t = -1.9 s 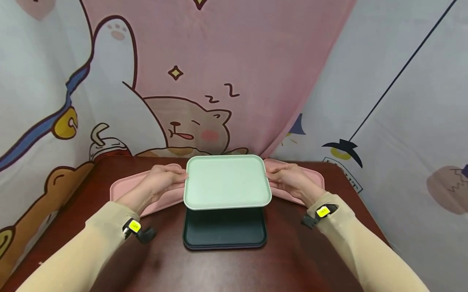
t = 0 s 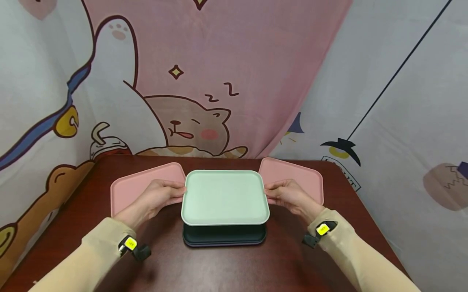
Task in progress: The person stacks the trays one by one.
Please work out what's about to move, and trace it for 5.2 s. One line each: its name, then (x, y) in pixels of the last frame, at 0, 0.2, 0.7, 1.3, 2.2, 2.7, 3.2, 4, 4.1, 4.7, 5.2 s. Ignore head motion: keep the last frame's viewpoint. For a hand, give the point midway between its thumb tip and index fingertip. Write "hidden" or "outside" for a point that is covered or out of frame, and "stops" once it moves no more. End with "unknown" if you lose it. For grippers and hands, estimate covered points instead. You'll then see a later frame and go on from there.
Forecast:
mint green tray: (225, 197) (225, 200) (225, 204) (225, 208) (224, 211) (225, 213) stops
left hand: (191, 189) (191, 192) (191, 196) (191, 200) (191, 203) (191, 205) stops
right hand: (267, 191) (267, 193) (267, 197) (266, 200) (266, 203) (266, 206) stops

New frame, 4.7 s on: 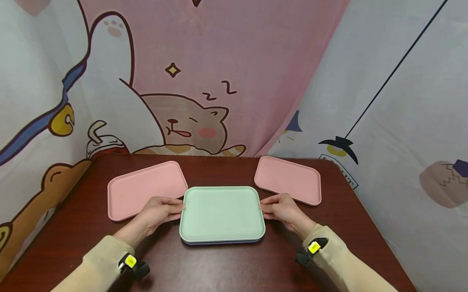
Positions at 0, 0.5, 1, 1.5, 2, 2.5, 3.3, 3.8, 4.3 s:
left hand: (188, 207) (189, 206) (188, 206) (187, 207) (163, 202) (137, 196) (102, 199) (107, 202) (110, 201)
right hand: (264, 206) (264, 206) (263, 207) (264, 207) (263, 191) (250, 175) (209, 168) (195, 174) (187, 177)

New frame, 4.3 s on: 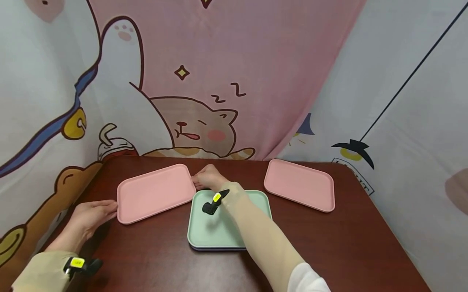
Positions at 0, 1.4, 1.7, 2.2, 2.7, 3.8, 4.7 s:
pink tray: (156, 193) (153, 189) (155, 187) (169, 184) (185, 186) (216, 192) (227, 198)
left hand: (119, 204) (114, 194) (117, 191) (130, 188) (146, 186) (177, 185) (189, 190)
right hand: (196, 181) (195, 177) (199, 175) (215, 174) (232, 177) (265, 190) (276, 199)

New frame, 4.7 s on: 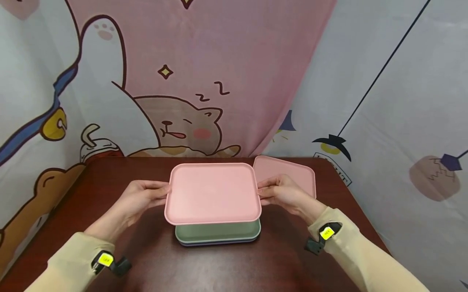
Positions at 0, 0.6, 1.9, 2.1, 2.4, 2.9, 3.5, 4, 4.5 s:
pink tray: (213, 193) (217, 199) (218, 202) (218, 202) (218, 203) (218, 207) (219, 210) stops
left hand: (175, 187) (180, 193) (181, 196) (181, 197) (181, 198) (182, 201) (183, 205) stops
right hand: (261, 192) (264, 197) (265, 201) (265, 201) (265, 201) (265, 204) (264, 207) stops

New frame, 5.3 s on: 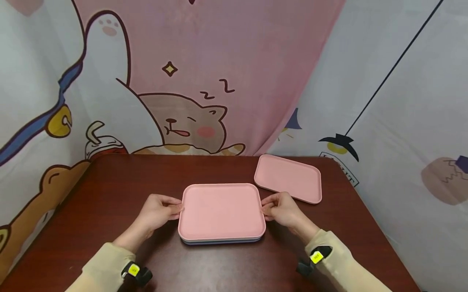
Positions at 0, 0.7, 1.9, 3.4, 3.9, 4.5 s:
left hand: (187, 206) (188, 207) (209, 175) (258, 172) (261, 174) (263, 178)
right hand: (266, 209) (266, 209) (308, 194) (350, 201) (339, 196) (330, 196)

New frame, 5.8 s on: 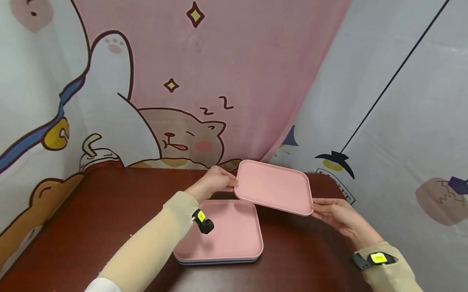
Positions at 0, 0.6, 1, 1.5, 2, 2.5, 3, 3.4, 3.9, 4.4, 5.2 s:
pink tray: (274, 187) (259, 191) (249, 194) (242, 195) (236, 198) (232, 199) (229, 201) (226, 204) (224, 209) (223, 211) (222, 214)
left hand: (243, 183) (226, 189) (215, 194) (207, 197) (201, 198) (196, 199) (192, 202) (189, 205) (187, 211) (186, 214) (184, 218)
right hand: (315, 204) (302, 206) (294, 208) (288, 208) (283, 211) (281, 211) (278, 214) (275, 217) (273, 220) (273, 222) (271, 224)

